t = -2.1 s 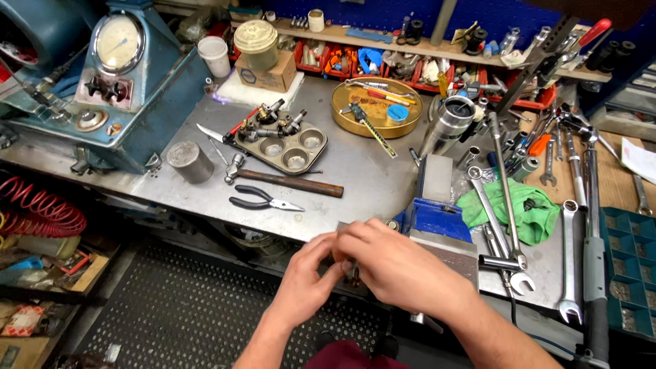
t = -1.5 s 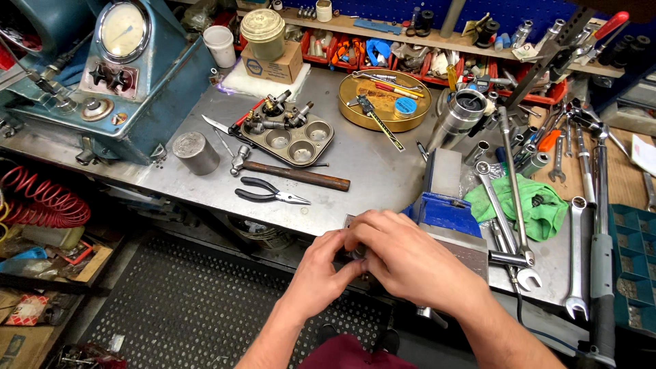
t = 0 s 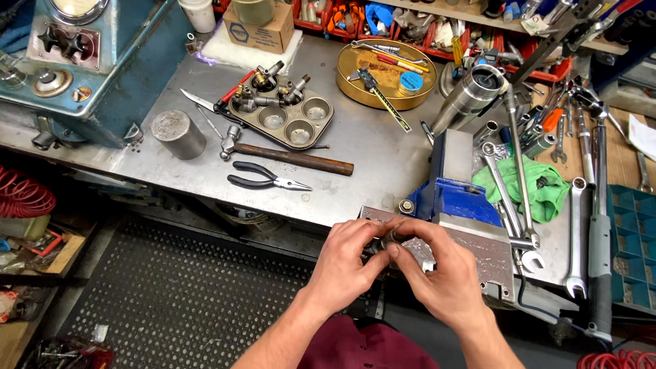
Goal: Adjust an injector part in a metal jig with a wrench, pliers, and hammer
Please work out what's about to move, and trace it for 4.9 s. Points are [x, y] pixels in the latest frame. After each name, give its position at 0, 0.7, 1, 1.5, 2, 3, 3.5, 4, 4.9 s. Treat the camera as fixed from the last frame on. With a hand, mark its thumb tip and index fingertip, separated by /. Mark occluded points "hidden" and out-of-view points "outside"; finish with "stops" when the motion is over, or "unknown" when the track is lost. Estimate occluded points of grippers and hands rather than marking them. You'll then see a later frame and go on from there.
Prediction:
metal injector body with brass elbow: [386, 244] [389, 241] [389, 241] [390, 242] [390, 242] [381, 247] [375, 252] [375, 252] hidden
small steel cylindrical sleeve: hidden hidden hidden hidden hidden [351, 242] [313, 231] [187, 193] [200, 130]
left hand: [392, 249]/[392, 230] [395, 251]/[390, 234] [397, 252]/[390, 233] [400, 252]/[395, 227] [404, 258]/[393, 226] [381, 252]/[369, 237] [301, 218]/[331, 222] [183, 197]/[197, 163] [199, 134]/[204, 126]
right hand: [394, 247]/[401, 228] [397, 246]/[406, 232] [404, 246]/[405, 232] [397, 251]/[391, 216] [401, 250]/[393, 223] [388, 260]/[386, 238] [380, 257]/[384, 237] [209, 199]/[218, 185] [244, 190]/[243, 160]

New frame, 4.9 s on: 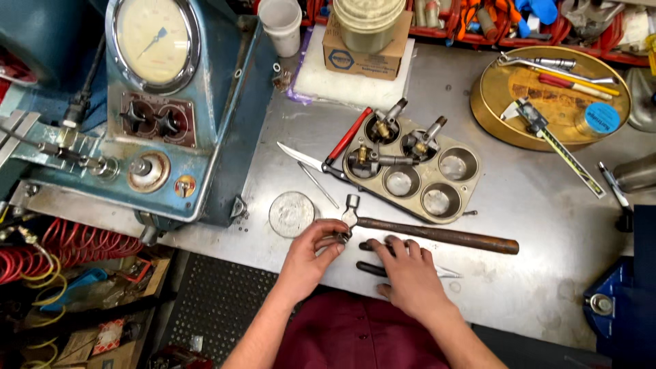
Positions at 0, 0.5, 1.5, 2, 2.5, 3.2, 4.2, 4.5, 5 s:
black-handled needle-nose pliers: [400, 264] [432, 204] [414, 183] [411, 190] [412, 189] [561, 164] [464, 171] [411, 248] [383, 260]
small steel cylindrical sleeve: [341, 237] [357, 213] [364, 213] [368, 222] [375, 232] [359, 244] [368, 217] [327, 202] [292, 192]
left hand: [341, 244]/[346, 231] [358, 223]/[366, 207] [370, 224]/[380, 206] [375, 233]/[385, 215] [404, 245]/[389, 235] [389, 249]/[359, 255] [370, 230]/[383, 209] [346, 204]/[343, 198] [297, 198]/[301, 183]
right hand: [380, 284]/[373, 244] [457, 195]/[477, 163] [430, 185]/[471, 184] [434, 202]/[481, 156] [436, 176]/[476, 150] [592, 134]/[643, 112] [446, 183]/[452, 161] [371, 261]/[368, 252] [376, 232]/[375, 212]

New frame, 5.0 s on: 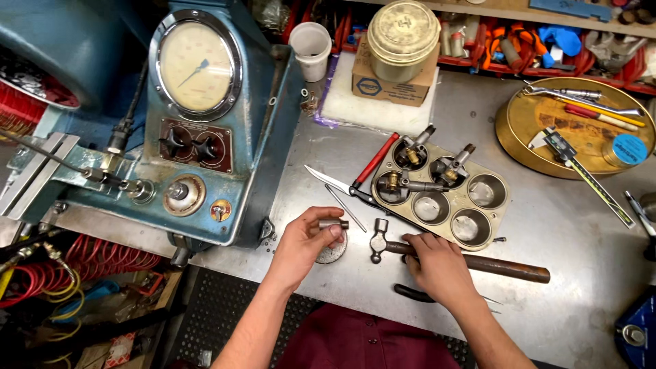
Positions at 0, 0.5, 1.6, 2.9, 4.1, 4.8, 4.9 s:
wooden-handled ball-peen hammer: [456, 259] [456, 261] [405, 280] [416, 218] [402, 258] [401, 245] [410, 241]
small steel cylindrical sleeve: [332, 223] [329, 230] [326, 235] [330, 238] [328, 236] [322, 242] [320, 242]
left hand: [338, 229]/[341, 214] [340, 236]/[342, 218] [338, 248]/[329, 209] [339, 244]/[337, 230] [336, 242]/[332, 226] stops
right hand: [407, 260]/[405, 239] [405, 260]/[396, 243] [375, 254]/[369, 225] [434, 238]/[443, 253] [445, 295]/[454, 285] [435, 282]/[447, 294] [442, 282]/[453, 299]

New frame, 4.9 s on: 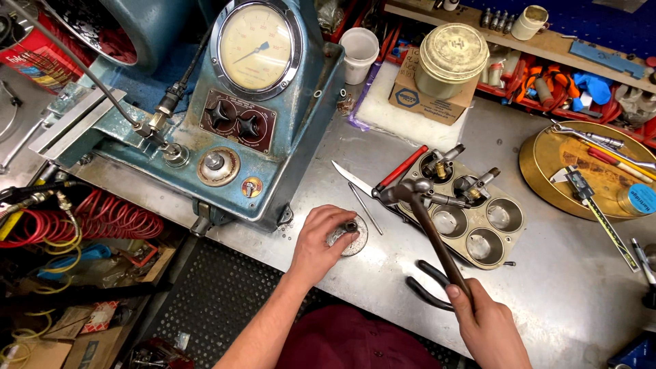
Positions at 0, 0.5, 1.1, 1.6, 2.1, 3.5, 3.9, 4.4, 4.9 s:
wooden-handled ball-peen hammer: [435, 242] [455, 262] [550, 206] [542, 288] [556, 318] [571, 326] stops
small steel cylindrical sleeve: [343, 231] [432, 282] hidden hidden hidden hidden hidden hidden hidden
small dark metal insert: hidden [355, 228] [348, 227] [483, 228] [506, 219] stops
left hand: [355, 233]/[353, 216] [432, 292]/[438, 269] [354, 238]/[357, 222] [486, 236]/[491, 226] [507, 280]/[504, 276] outside outside outside outside
right hand: [452, 289]/[459, 309] [456, 290]/[437, 293] [522, 225]/[521, 231] [525, 303]/[517, 299] [532, 341]/[532, 336] outside outside outside outside

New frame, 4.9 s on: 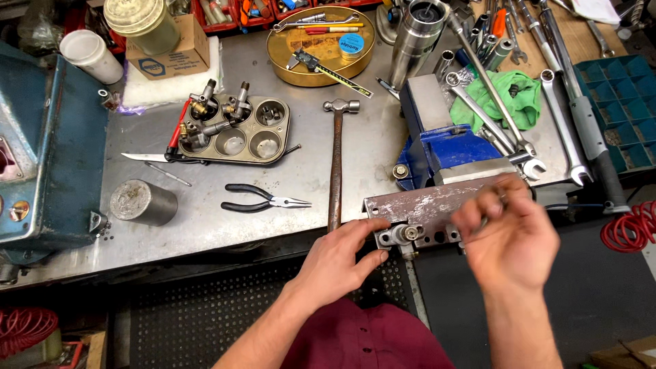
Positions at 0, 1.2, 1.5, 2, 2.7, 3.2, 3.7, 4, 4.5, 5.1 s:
metal injector body with brass elbow: [404, 236] [394, 268] [407, 243] stops
steel socket-head bolt: [499, 197] hidden hidden hidden hidden [483, 244] [431, 210] [428, 219] [421, 233] hidden
left hand: [383, 254]/[386, 227] [407, 278]/[372, 266] [419, 254]/[387, 243] [368, 235]/[381, 221] [384, 241]/[388, 223] [387, 244]/[388, 227] [390, 246]/[384, 227] [389, 245]/[384, 227] [386, 244]/[383, 230] [387, 241]/[383, 232]
right hand: [502, 196]/[493, 189] [421, 281]/[416, 268] [428, 257]/[424, 238] [423, 244]/[413, 225] [422, 245]/[413, 227] [462, 227]/[453, 207] [436, 210]/[427, 196] [424, 229]/[407, 214] [429, 240]/[422, 227] [428, 240]/[419, 220]

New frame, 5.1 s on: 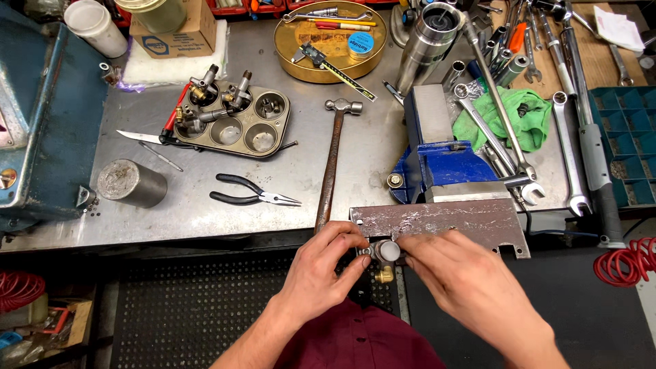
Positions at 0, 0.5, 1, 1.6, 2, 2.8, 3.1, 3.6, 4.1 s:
large silver combination wrench: [495, 140] [495, 140] [495, 140] [495, 140] [495, 140] [495, 140] [495, 126] [506, 117] [526, 65]
long steel speed handle: [498, 100] [498, 100] [498, 100] [498, 100] [498, 100] [500, 87] [502, 89] [504, 93] [505, 117]
left hand: [368, 256]/[365, 246] [366, 256]/[365, 246] [366, 257]/[367, 244] [367, 253]/[365, 243] [359, 261]/[361, 242] [345, 231]/[349, 223] [337, 236]/[339, 228] [341, 237]/[344, 228] [341, 230]/[342, 220]
right hand: [410, 260]/[403, 238] [410, 264]/[405, 245] [407, 262]/[397, 244] [404, 260]/[402, 245] [426, 259]/[421, 237] [508, 157]/[505, 152] [502, 152]/[504, 149] [504, 142]/[510, 137] [532, 97]/[520, 98]

